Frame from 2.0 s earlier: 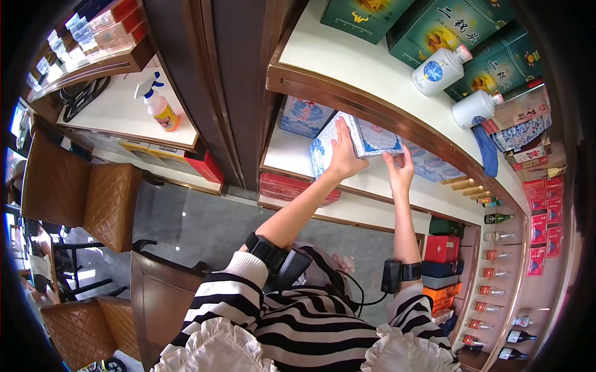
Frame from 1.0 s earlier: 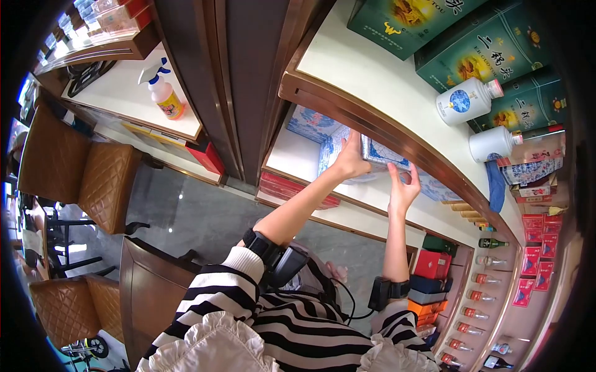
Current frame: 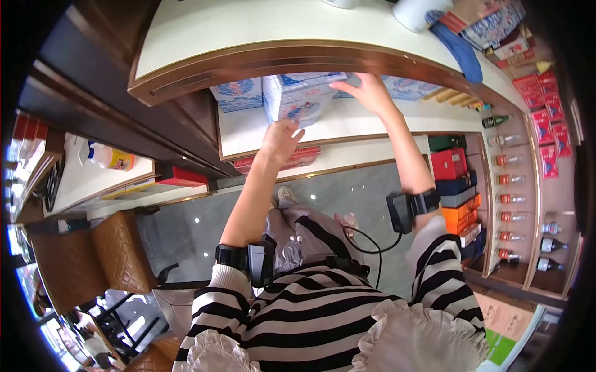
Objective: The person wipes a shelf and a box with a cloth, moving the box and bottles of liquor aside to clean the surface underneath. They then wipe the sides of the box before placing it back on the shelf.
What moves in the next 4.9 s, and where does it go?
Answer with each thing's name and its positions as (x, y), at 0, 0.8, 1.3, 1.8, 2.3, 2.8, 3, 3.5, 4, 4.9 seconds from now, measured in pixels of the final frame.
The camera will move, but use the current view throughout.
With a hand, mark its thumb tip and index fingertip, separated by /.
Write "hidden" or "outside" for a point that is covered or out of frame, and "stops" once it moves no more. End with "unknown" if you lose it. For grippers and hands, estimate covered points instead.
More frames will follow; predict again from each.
blue and white patterned liquor box: (300, 96) (297, 96) (297, 99) (299, 101) (314, 99) (328, 97) (333, 94) (334, 93) (363, 87) hidden
left hand: (293, 127)/(294, 116) (261, 114)/(281, 105) (275, 105)/(294, 101) (279, 97)/(295, 94) (278, 90)/(293, 89) (282, 78)/(295, 83) (281, 79)/(294, 89) (281, 74)/(298, 85) unknown
right hand: (334, 83)/(344, 66) (331, 88)/(336, 71) (336, 89)/(341, 74) (342, 73)/(348, 61) (360, 58)/(356, 52) (365, 53)/(368, 45) (367, 52)/(370, 44) (366, 51)/(370, 44) (366, 51)/(369, 44) (361, 49)/(364, 43)

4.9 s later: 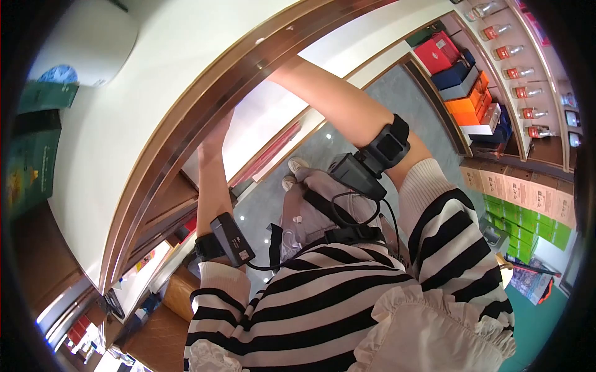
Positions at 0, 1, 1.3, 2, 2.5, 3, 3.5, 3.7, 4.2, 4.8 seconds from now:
blue cloth: outside outside outside outside (402, 102) (345, 106) (269, 126) (258, 179) (297, 104) (308, 99)
left hand: (200, 109)/(214, 92) (188, 186)/(194, 175) (188, 193)/(193, 182) (190, 201)/(193, 191) (196, 204)/(199, 196) (168, 230)/(171, 217) (176, 244)/(180, 234) (175, 238)/(179, 229) (182, 237)/(185, 228) (182, 231)/(186, 222)
right hand: (211, 53)/(210, 40) (309, 84)/(293, 74) (318, 111)/(302, 105) outside (416, 101)/(383, 66) (338, 105)/(341, 95) (269, 140)/(268, 129) (256, 181)/(250, 176) (298, 114)/(294, 102) (309, 102)/(306, 89)

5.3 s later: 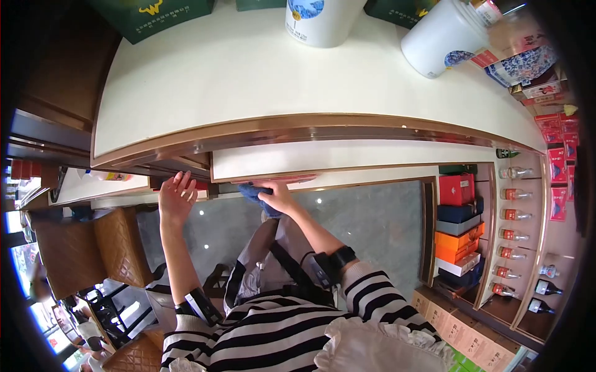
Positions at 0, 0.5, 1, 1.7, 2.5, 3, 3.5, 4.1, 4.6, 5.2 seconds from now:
blue cloth: (258, 197) (344, 156) (233, 233) (282, 200) (335, 164) (245, 177) (292, 169) (283, 166) (284, 165) (278, 164)
left hand: (173, 179)/(180, 173) (170, 188)/(176, 182) (154, 193)/(160, 186) (169, 193)/(178, 186) (174, 189)/(183, 183) (172, 183)/(181, 177) (234, 137)/(248, 138) unknown
right hand: (260, 195)/(256, 184) (346, 154)/(352, 146) (232, 231)/(224, 227) (327, 151)/(328, 154) (334, 144)/(338, 140) (250, 181)/(241, 171) (295, 165)/(310, 144) (279, 145)/(305, 130) stops

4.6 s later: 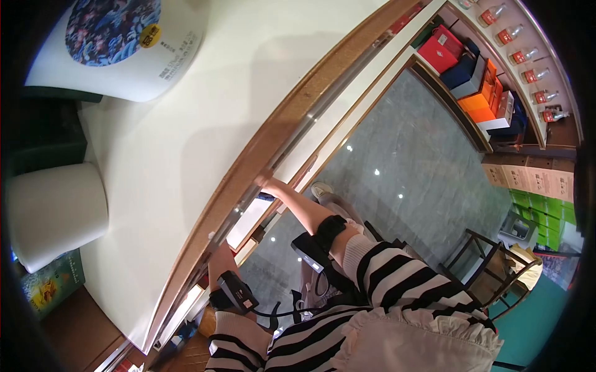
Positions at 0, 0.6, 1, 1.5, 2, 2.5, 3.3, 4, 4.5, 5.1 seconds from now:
blue and white patterned liquor box: hidden hidden hidden hidden hidden hidden (190, 229) (196, 222) stops
blue cloth: (265, 196) (263, 197) (262, 196) (259, 195) (260, 195) (322, 186) (349, 194) (348, 194) (369, 196) (375, 194)
left hand: (198, 193)/(212, 180) (199, 188)/(209, 177) (201, 188)/(210, 178) (200, 192)/(212, 181) (201, 192)/(211, 180) (206, 233)/(211, 224) (206, 255)/(191, 257) (170, 225)/(138, 232) (169, 220)/(151, 223) (172, 217)/(138, 236)
right hand: (246, 185)/(255, 148) (244, 184)/(253, 149) (244, 184)/(252, 148) (243, 183)/(251, 148) (244, 183)/(251, 149) (328, 183)/(309, 170) (356, 184)/(348, 184) (359, 186)/(347, 187) (380, 189)/(368, 189) (386, 187)/(374, 188)

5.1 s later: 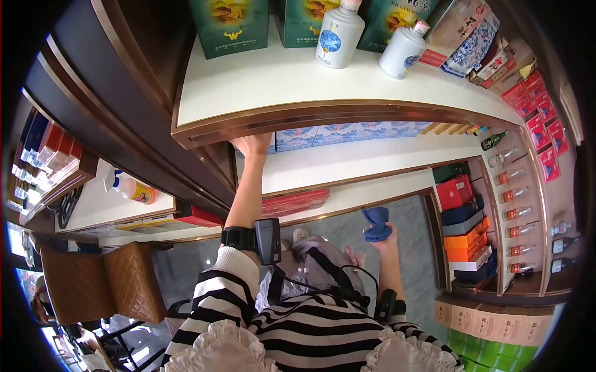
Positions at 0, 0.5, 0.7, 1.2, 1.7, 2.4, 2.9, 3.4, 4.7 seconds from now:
blue and white patterned liquor box: (268, 145) (259, 153) (258, 151) (260, 154) (271, 155) (285, 155) (289, 158) (298, 156) (296, 159)
blue cloth: (376, 224) (374, 218) (367, 214) (350, 199) (345, 177) (335, 155) (337, 155) (348, 151) (331, 190)
left hand: (272, 119)/(241, 103) (278, 126)/(233, 111) (274, 140)/(235, 131) (286, 165)/(251, 153) (295, 172)/(262, 159) (312, 169)/(266, 154) (291, 184)/(255, 151) (300, 181)/(262, 155) (284, 181)/(256, 131)
right hand: (386, 222)/(378, 220) (383, 217)/(375, 213) (378, 212)/(369, 208) (361, 195)/(352, 193) (356, 175)/(334, 161) (345, 147)/(330, 144) (346, 149)/(332, 151) (357, 140)/(344, 140) (335, 189)/(316, 182)

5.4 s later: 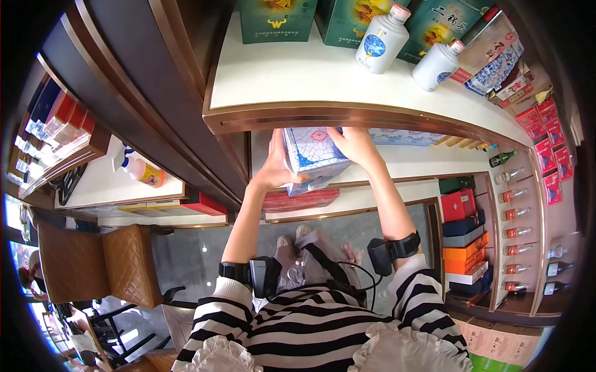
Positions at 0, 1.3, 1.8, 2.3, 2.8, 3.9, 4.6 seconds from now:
blue cloth: (339, 131) (305, 133) (330, 174) (292, 132) (322, 178) (350, 157) (364, 199)
right hand: (329, 129)/(333, 121) (306, 135)/(307, 126) (337, 169)/(330, 159) (291, 130)/(299, 130) (328, 172)/(322, 162) (353, 154)/(354, 145) (378, 190)/(364, 182)

